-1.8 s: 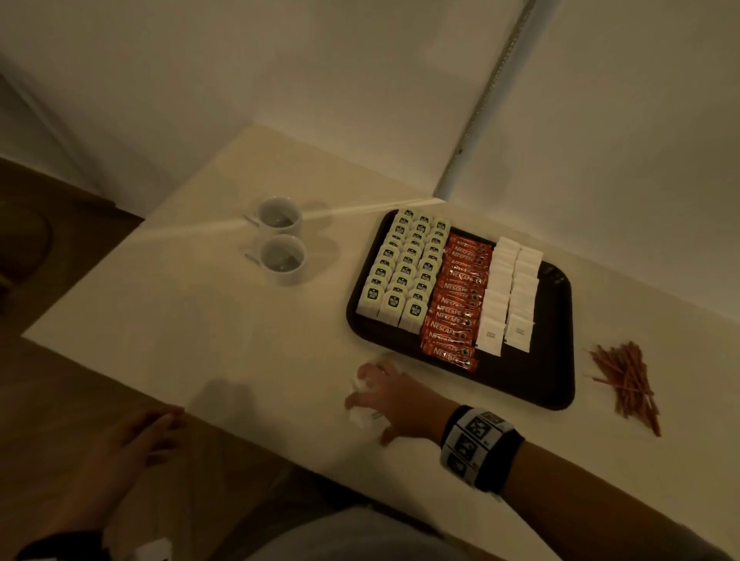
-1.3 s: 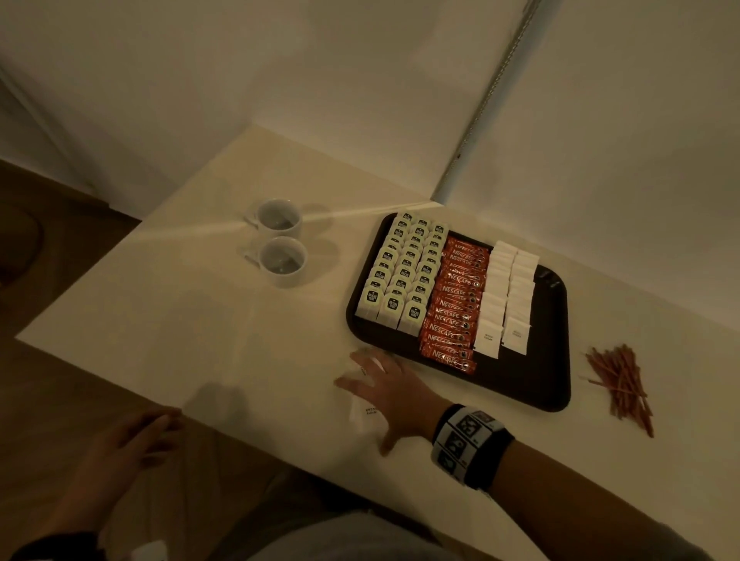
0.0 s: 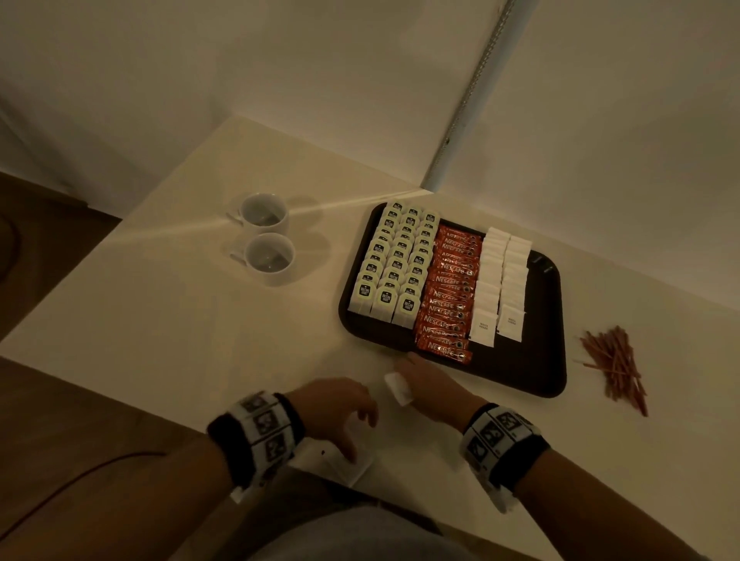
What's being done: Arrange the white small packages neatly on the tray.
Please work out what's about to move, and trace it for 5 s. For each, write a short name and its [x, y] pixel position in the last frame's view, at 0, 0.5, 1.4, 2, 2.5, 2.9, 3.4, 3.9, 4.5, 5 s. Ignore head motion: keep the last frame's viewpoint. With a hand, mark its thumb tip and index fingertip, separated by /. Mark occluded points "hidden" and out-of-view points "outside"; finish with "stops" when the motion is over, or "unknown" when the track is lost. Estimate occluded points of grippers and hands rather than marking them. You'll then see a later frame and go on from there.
bunch of white sugar packets: [399, 387] [454, 346] [470, 284] [464, 263] [442, 282] [434, 277] [432, 273] [443, 241] [436, 271] [421, 275]
white sugar packet: hidden hidden hidden [511, 271] [545, 300] [508, 336] [511, 331] [520, 330] [536, 329] hidden
white sugar packet: hidden hidden hidden hidden hidden hidden hidden [482, 246] [517, 277] [486, 335]
left hand: [356, 455]/[373, 421] [376, 426]/[370, 423] [473, 247]/[488, 253] [495, 275]/[489, 257] [447, 262]/[458, 259] [440, 258]/[449, 253] [442, 257]/[444, 247] [482, 253]/[467, 235] [444, 238]/[458, 239] [419, 241]/[446, 248]
right hand: [398, 396]/[390, 368] [430, 341]/[429, 333] [481, 284]/[496, 235] [518, 278]/[526, 261] [556, 309]/[554, 298] [520, 343]/[525, 337] [519, 320]/[531, 319] [495, 254]/[494, 249] [530, 285]/[529, 280] [499, 340]/[506, 337]

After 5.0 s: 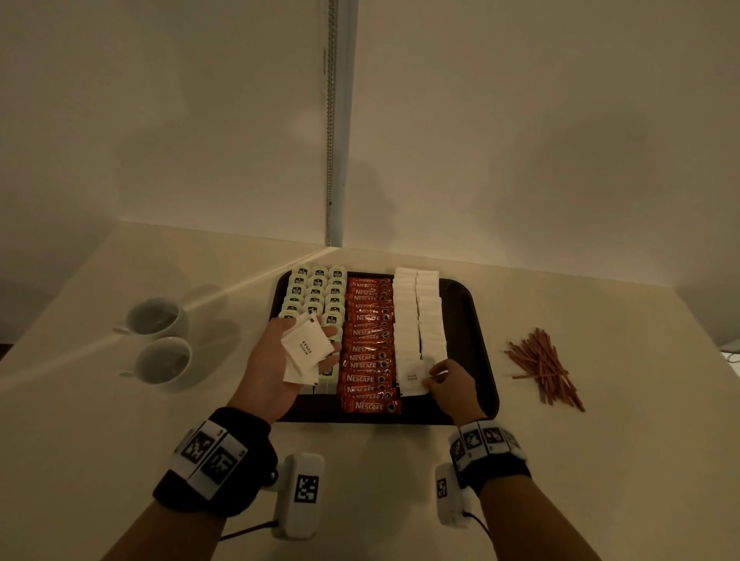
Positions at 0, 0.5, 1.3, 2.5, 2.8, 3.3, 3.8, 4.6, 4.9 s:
bunch of white sugar packets: [304, 349] [311, 344] [317, 310] [294, 346] [273, 351] [263, 360] [261, 363] [285, 313] [282, 308]
white sugar packet: hidden hidden [357, 315] [436, 374] [435, 374] [437, 375] [437, 375] hidden hidden
left hand: [295, 317]/[322, 317] [308, 323]/[323, 311] [346, 305]/[342, 295] [288, 322]/[312, 313] [267, 327]/[292, 316] [258, 337]/[283, 328] [255, 340]/[280, 329] [319, 307]/[319, 300] [318, 297]/[315, 292]
right hand: [425, 379]/[432, 374] [407, 361]/[418, 360] [366, 323]/[361, 316] [446, 377]/[455, 372] [433, 378]/[441, 375] [396, 406]/[399, 403] [395, 407]/[398, 400] [343, 297]/[338, 294] [349, 310]/[346, 305]

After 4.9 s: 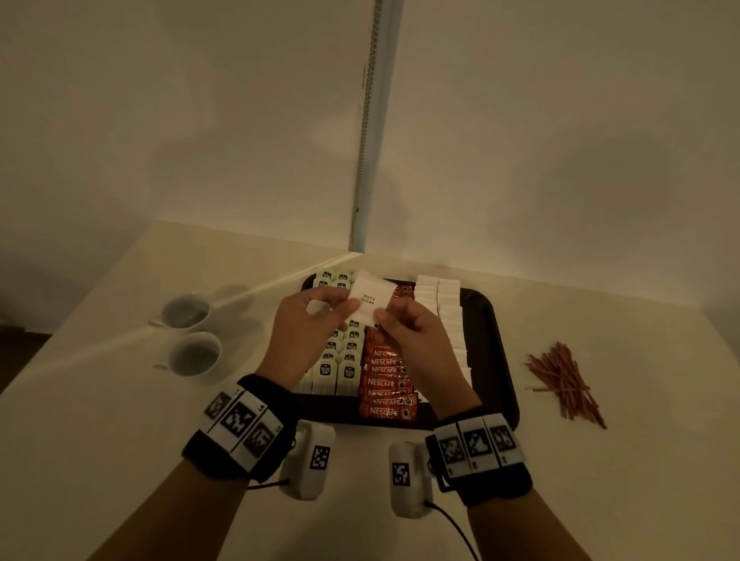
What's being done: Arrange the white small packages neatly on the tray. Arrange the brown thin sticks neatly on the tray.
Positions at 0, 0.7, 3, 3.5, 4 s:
bunch of white sugar packets: [318, 308] [320, 326] hidden hidden hidden
white sugar packet: [370, 297] [439, 388] [430, 397] stops
left hand: [352, 299]/[351, 293] [321, 309]/[322, 304] unknown
right hand: [380, 313]/[377, 308] [452, 391]/[453, 384] unknown

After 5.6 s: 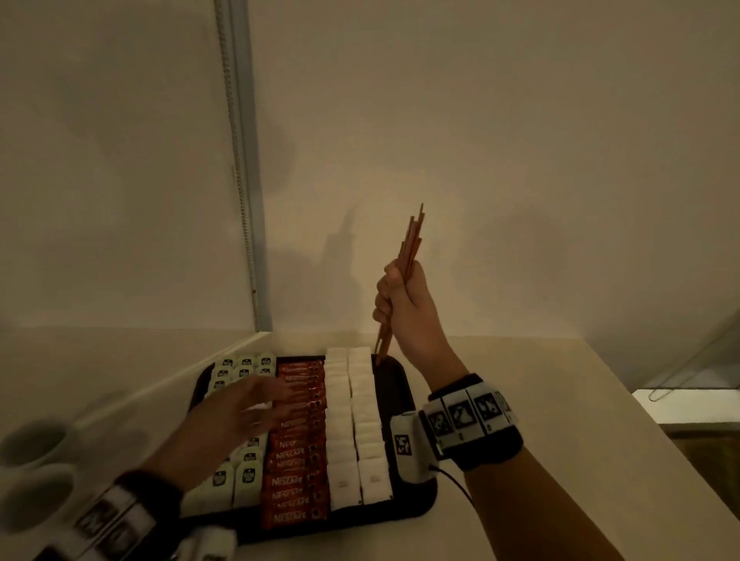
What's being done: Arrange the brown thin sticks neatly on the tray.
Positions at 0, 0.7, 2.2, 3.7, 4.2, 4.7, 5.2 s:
bundle of brown thin sticks: hidden [280, 306] [288, 340] [297, 373] [311, 347] [370, 360] hidden

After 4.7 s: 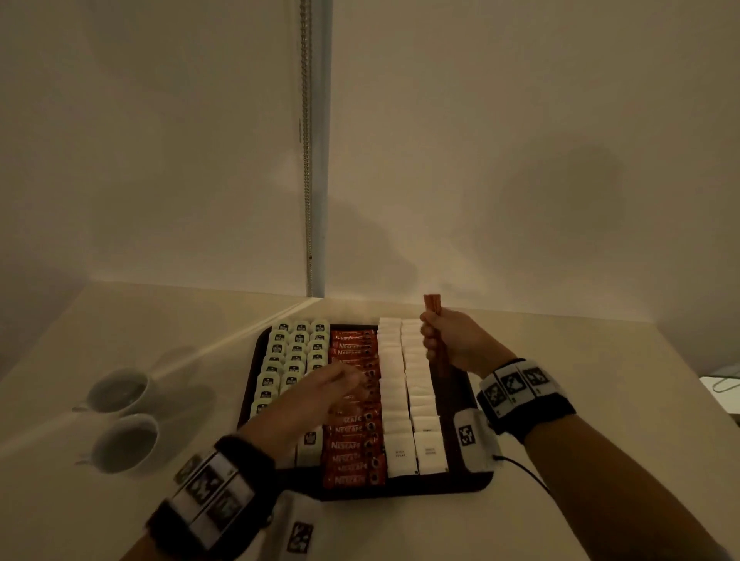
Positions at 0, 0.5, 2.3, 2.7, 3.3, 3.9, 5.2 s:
bundle of brown thin sticks: [437, 337] hidden [445, 379] stops
bundle of brown thin sticks: [535, 418] [535, 418] hidden hidden hidden [334, 285] [341, 327]

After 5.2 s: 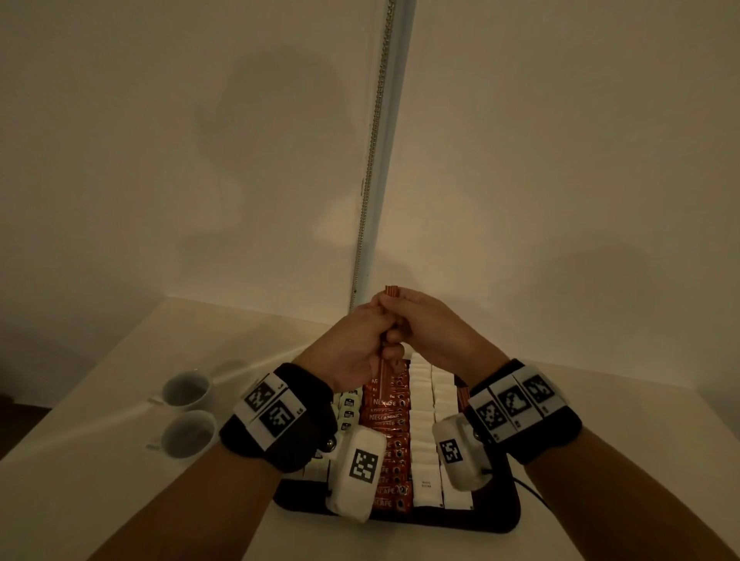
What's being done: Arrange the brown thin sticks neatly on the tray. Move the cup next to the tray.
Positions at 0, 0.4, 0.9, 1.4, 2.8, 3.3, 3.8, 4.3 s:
black serving tray: [391, 440] [391, 440] [391, 440] [391, 440] [391, 440] [389, 437] [392, 462] [390, 465]
bundle of brown thin sticks: [388, 341] [400, 340] [488, 403] hidden [485, 434] stops
left hand: [400, 307]/[409, 312] [409, 347]/[423, 363] [240, 449]/[257, 450] unknown
right hand: [380, 296]/[368, 308] [398, 319]/[387, 330] [479, 400]/[475, 411] unknown

